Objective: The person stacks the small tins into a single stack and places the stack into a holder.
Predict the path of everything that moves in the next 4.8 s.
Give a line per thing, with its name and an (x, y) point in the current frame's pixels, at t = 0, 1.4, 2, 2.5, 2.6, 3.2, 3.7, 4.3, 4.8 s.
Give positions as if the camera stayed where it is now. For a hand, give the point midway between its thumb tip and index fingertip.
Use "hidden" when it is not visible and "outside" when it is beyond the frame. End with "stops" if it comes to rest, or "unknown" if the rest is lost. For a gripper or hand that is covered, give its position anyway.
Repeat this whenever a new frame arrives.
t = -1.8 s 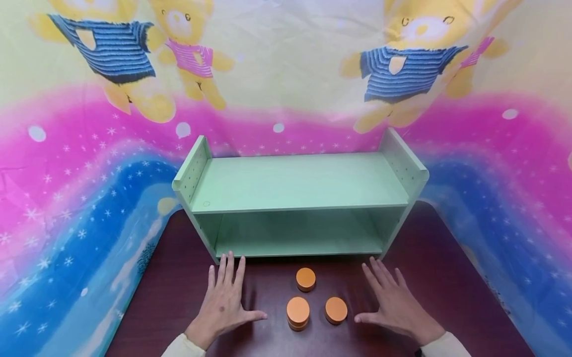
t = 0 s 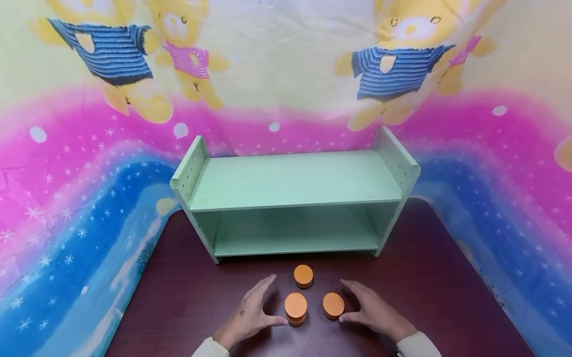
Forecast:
small round orange tin: (333, 305) (333, 305) (332, 306) (332, 303) (332, 302) (330, 298) (326, 295) (322, 294) (316, 295)
left hand: (284, 298) (298, 310) stops
right hand: (342, 300) (334, 306) (334, 306) (334, 303) (334, 302) (331, 297) (326, 295) (322, 293) (318, 295)

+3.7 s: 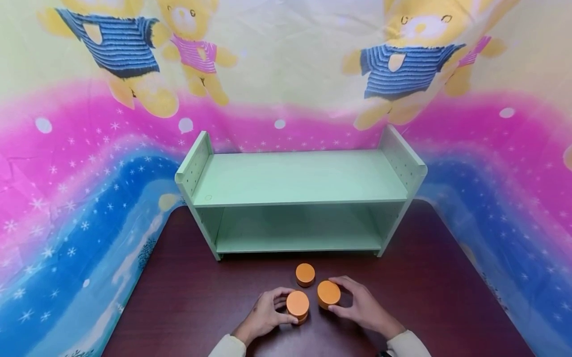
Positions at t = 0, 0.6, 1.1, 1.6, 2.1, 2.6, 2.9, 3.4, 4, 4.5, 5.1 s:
small round orange tin: (329, 295) (325, 293) (319, 294) (313, 296) (307, 296) (302, 298) stops
right hand: (329, 294) (325, 293) (321, 294) (315, 296) (309, 296) (305, 297) (303, 298) (301, 297) (303, 298) (316, 291) (319, 283)

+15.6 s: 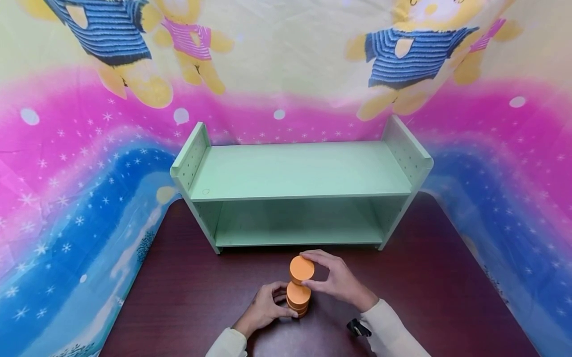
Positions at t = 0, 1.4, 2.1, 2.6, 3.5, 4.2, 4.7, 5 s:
small round orange tin: (302, 270) (300, 284) stops
right hand: (303, 271) (301, 284) (300, 286) (302, 287) (309, 293) (307, 301) (303, 306) (301, 305)

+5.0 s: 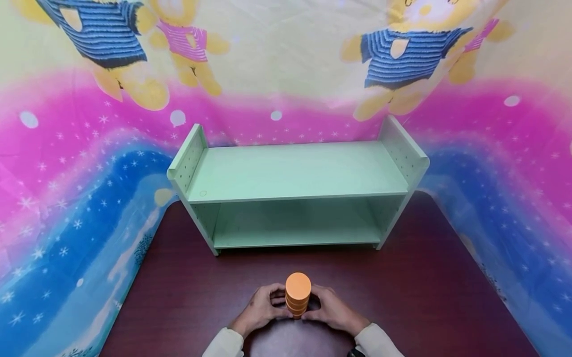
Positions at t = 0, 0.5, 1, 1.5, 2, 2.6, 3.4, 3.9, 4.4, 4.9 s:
stacked pair of orange tins: (297, 311) (298, 311) (299, 306) (299, 301) (300, 296) (302, 284) (300, 262) (296, 248) (295, 234) (297, 219)
small round orange tin: (298, 302) (298, 303) (299, 297) (300, 291) (301, 284) (303, 271) (299, 246) (296, 232) (295, 215) (297, 201)
small round orange tin: (298, 288) (299, 287) (300, 282) (301, 273) (303, 265) (304, 251) (300, 223) (297, 208) (294, 191) (296, 175)
left hand: (295, 306) (296, 306) (297, 300) (298, 294) (300, 290) (301, 279) (298, 256) (295, 243) (293, 230) (296, 215)
right hand: (300, 305) (299, 305) (301, 300) (301, 294) (302, 289) (305, 279) (304, 260) (300, 246) (300, 232) (303, 218)

